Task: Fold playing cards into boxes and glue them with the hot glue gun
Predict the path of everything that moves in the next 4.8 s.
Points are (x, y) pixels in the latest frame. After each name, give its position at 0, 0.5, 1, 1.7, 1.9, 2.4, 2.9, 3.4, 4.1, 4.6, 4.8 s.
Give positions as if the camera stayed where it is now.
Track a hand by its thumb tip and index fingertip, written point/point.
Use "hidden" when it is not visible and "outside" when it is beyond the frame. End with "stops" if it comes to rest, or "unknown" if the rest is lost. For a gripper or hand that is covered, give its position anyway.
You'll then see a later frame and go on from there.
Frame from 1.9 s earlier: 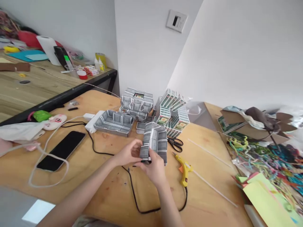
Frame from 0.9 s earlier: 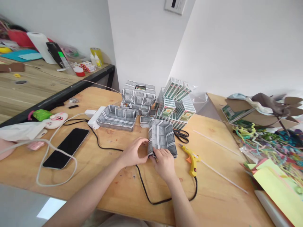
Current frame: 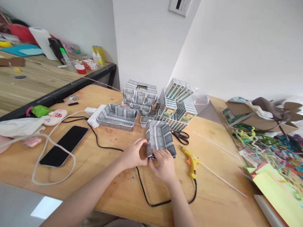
left hand: (146, 159)/(148, 145) (147, 159)/(149, 145) (147, 159)/(149, 146) (147, 158)/(149, 147) (147, 157)/(148, 147) (147, 158)/(148, 148) (147, 158)/(148, 149) (147, 159)/(145, 152) (148, 157)/(148, 150) (148, 157)/(145, 152) (148, 157)/(145, 152)

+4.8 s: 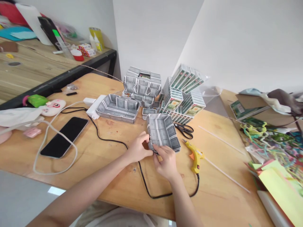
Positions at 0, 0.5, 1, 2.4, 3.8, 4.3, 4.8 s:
grey patterned playing-card tray: (163, 132) (164, 131) (163, 129) (163, 129) (160, 128) (151, 132) (155, 128)
left hand: (150, 151)/(147, 146) (152, 150)/(153, 142) (154, 147)/(155, 141) (154, 147)/(155, 138) (149, 147)/(152, 138) (151, 152)/(149, 131) (166, 149)/(166, 131)
right hand: (156, 155)/(151, 148) (161, 151)/(157, 144) (164, 151)/(162, 144) (164, 151)/(162, 142) (161, 151)/(160, 141) (163, 149)/(161, 139) (171, 145)/(170, 133)

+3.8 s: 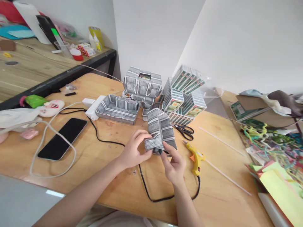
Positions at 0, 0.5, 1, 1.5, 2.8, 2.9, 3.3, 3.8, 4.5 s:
grey patterned playing-card tray: (160, 130) (152, 134) (156, 130) (158, 134) (155, 137) (156, 137) (158, 135) (157, 136) (156, 132)
left hand: (150, 150)/(153, 140) (152, 154)/(149, 133) (167, 152)/(167, 134) (164, 147)/(161, 148) unknown
right hand: (162, 153)/(160, 144) (164, 152)/(162, 141) (172, 148)/(171, 135) (168, 150)/(167, 140) (169, 149)/(167, 141) (169, 149)/(167, 141) (173, 146)/(171, 137) (175, 145)/(174, 138) (172, 146)/(166, 141)

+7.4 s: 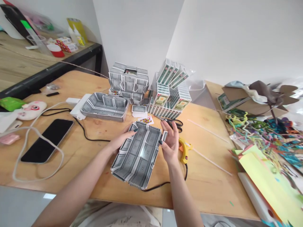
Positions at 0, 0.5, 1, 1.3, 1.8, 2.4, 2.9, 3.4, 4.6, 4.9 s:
grey patterned playing-card tray: (137, 154) (133, 153) (134, 154) (134, 152) (137, 148) (138, 146) (138, 149) (139, 150) stops
left hand: (137, 132)/(139, 125) (133, 126)/(136, 129) (132, 127)/(135, 129) (133, 127)/(136, 130) (134, 128)/(136, 124) (133, 127)/(132, 122) (134, 128)/(136, 120) (147, 124)/(149, 124) (147, 125)/(148, 127) (147, 124)/(148, 127)
right hand: (164, 142)/(173, 122) (170, 141)/(176, 116) (170, 139)/(184, 114) (162, 138)/(177, 112) (155, 134)/(167, 115) (159, 130)/(158, 122) (156, 129)/(153, 124) (156, 128)/(151, 124) (154, 136)/(150, 139) (154, 135)/(150, 138)

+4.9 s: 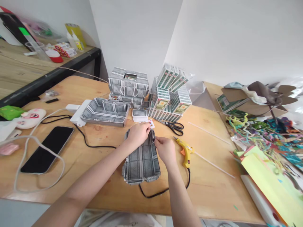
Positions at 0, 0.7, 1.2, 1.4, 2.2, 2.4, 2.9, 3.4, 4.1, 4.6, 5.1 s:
grey patterned playing-card tray: (142, 158) (138, 158) (137, 159) (141, 156) (146, 149) (148, 150) (145, 149) stops
yellow hot glue gun: (186, 151) (186, 151) (186, 151) (188, 151) (192, 146) (186, 135) (157, 115) stops
left hand: (148, 129)/(149, 132) (148, 129)/(150, 131) (151, 132)/(149, 142) (150, 129)/(146, 137) (135, 122)/(145, 129) (141, 129)/(147, 133) (139, 130)/(141, 126) (138, 129)/(144, 121) (141, 127)/(143, 125) (139, 131)/(146, 124) (139, 132)/(146, 126)
right hand: (156, 140)/(152, 143) (153, 147)/(153, 138) (169, 149)/(167, 150) (183, 154)/(186, 156) (185, 150)/(187, 152) (177, 140)/(180, 142) (152, 120)/(156, 123) (152, 123)/(155, 125) stops

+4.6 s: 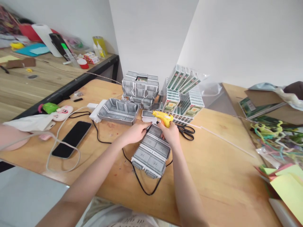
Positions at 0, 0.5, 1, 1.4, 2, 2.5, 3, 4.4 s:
yellow hot glue gun: (164, 118) (165, 117) (164, 118) (164, 118) (165, 114) (174, 117) (165, 120) (161, 118)
left hand: (146, 130)/(154, 124) (147, 132)/(154, 126) (148, 129)/(150, 128) (149, 128)/(153, 126) (148, 131)/(151, 127) (150, 131)/(153, 128) (149, 132)/(152, 127) (150, 140)/(150, 122)
right hand: (159, 124)/(163, 126) (159, 123)/(163, 125) (159, 124)/(162, 126) (158, 123)/(164, 126) (163, 124)/(164, 120) (167, 124)/(175, 122) (169, 128)/(172, 121) (168, 123)/(169, 119)

